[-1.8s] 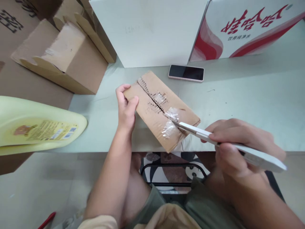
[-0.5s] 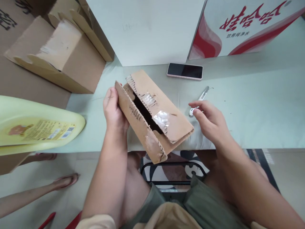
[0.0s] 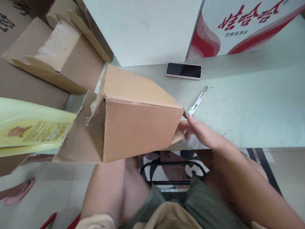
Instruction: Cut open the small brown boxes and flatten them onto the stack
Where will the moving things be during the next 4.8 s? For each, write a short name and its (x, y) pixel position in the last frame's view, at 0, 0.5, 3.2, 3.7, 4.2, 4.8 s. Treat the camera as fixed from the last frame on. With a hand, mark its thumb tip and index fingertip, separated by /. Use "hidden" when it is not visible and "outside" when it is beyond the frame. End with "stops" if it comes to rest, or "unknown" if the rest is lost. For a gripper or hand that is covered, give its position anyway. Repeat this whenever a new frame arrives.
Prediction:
small brown cardboard box: (131, 121) (163, 101) (152, 98) (147, 89) (217, 62) (290, 34)
right hand: (185, 114)/(172, 133) (179, 123)/(191, 95) (203, 98)/(202, 97) (186, 112)/(189, 119) unknown

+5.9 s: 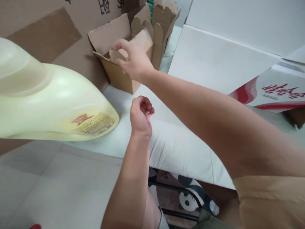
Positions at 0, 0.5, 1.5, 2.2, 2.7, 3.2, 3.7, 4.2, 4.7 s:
small brown cardboard box: (125, 60) (170, 103) (192, 129) (180, 102) (205, 114) (182, 130) (182, 131) (177, 129) (177, 129)
white utility knife: (229, 138) (229, 138) (229, 138) (229, 138) (229, 138) (229, 138) (229, 138) (229, 138) (230, 131)
left hand: (141, 93)/(146, 104) (124, 98)/(128, 97) (198, 108)/(187, 93) (164, 94)/(166, 94) (207, 120)/(194, 141) (196, 109)/(182, 93) (187, 110)/(179, 98) (188, 110)/(179, 99) (187, 110)/(180, 100)
right hand: (121, 61)/(122, 61) (215, 117)/(219, 120) (248, 147)/(238, 137) (238, 145)/(216, 131) (256, 150)/(248, 131) (245, 152)/(225, 145) (248, 151)/(228, 145) (236, 137)/(223, 131) (226, 140)/(223, 138)

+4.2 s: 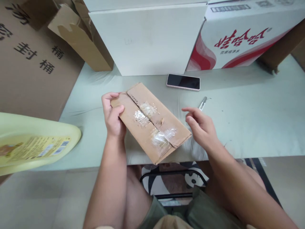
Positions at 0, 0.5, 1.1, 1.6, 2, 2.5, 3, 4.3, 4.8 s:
small brown cardboard box: (150, 122) (150, 122) (162, 125) (164, 126) (164, 127) (168, 127) stops
white utility knife: (202, 106) (195, 107) (241, 131) (198, 142) (200, 142) (232, 160) (238, 156) (238, 139) (241, 141)
left hand: (123, 106)/(113, 99) (123, 107)/(114, 99) (134, 105)/(125, 99) (142, 108)/(134, 99) (142, 108)/(134, 100) (143, 107)/(134, 100) (143, 107)/(134, 99) (143, 106)/(135, 99) (144, 105)/(135, 99)
right hand: (185, 115)/(179, 112) (193, 118)/(192, 116) (230, 135)/(239, 128) (184, 136)/(177, 132) (185, 134)/(177, 133) (203, 147)/(200, 152) (225, 140)/(214, 156) (223, 127)/(212, 139) (216, 128)/(207, 141)

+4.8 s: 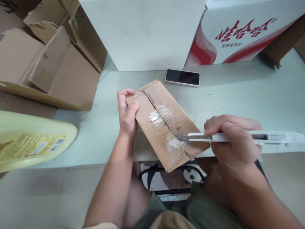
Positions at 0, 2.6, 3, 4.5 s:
small brown cardboard box: (166, 125) (153, 109) (156, 104) (141, 103)
white utility knife: (241, 137) (202, 101) stops
right hand: (214, 124)/(205, 138) (188, 122)/(181, 114) (183, 129)/(181, 113) (198, 108)/(205, 97)

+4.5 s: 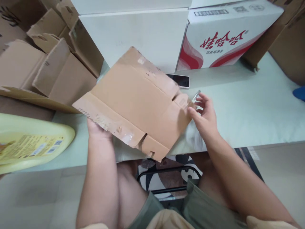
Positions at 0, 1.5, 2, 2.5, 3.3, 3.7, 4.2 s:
small brown cardboard box: (136, 105) (282, 38) (263, 43) (270, 43) (250, 58) stops
small brown cardboard box: (48, 80) (48, 80) (48, 80) (48, 80) (48, 80) (48, 80) (79, 84)
left hand: (87, 96)/(102, 92) (130, 97)/(136, 100) (133, 96)/(138, 100) (134, 96)/(139, 100) (109, 97)/(119, 100) (73, 109)/(81, 111) (6, 131)/(22, 132)
right hand: (187, 107)/(194, 98) (284, 55)/(290, 52) (256, 57)/(266, 51) (252, 60)/(264, 50) (281, 69)/outside (128, 86)/(118, 75) (81, 95)/(79, 88)

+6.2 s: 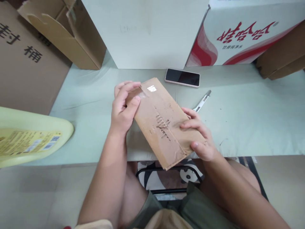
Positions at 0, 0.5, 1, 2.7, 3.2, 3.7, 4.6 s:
small brown cardboard box: (162, 124) (164, 124) (167, 124) (181, 136) (180, 136) (179, 136) (177, 136)
white utility knife: (202, 102) (202, 102) (202, 103) hidden (221, 129) (206, 133) (190, 136)
left hand: (141, 97)/(139, 89) (139, 97)/(147, 95) (137, 101)/(146, 97) (148, 112)/(154, 110) (148, 112)/(155, 108) stops
right hand: (188, 145)/(179, 131) (192, 148)/(178, 123) (189, 116)/(191, 116) unknown

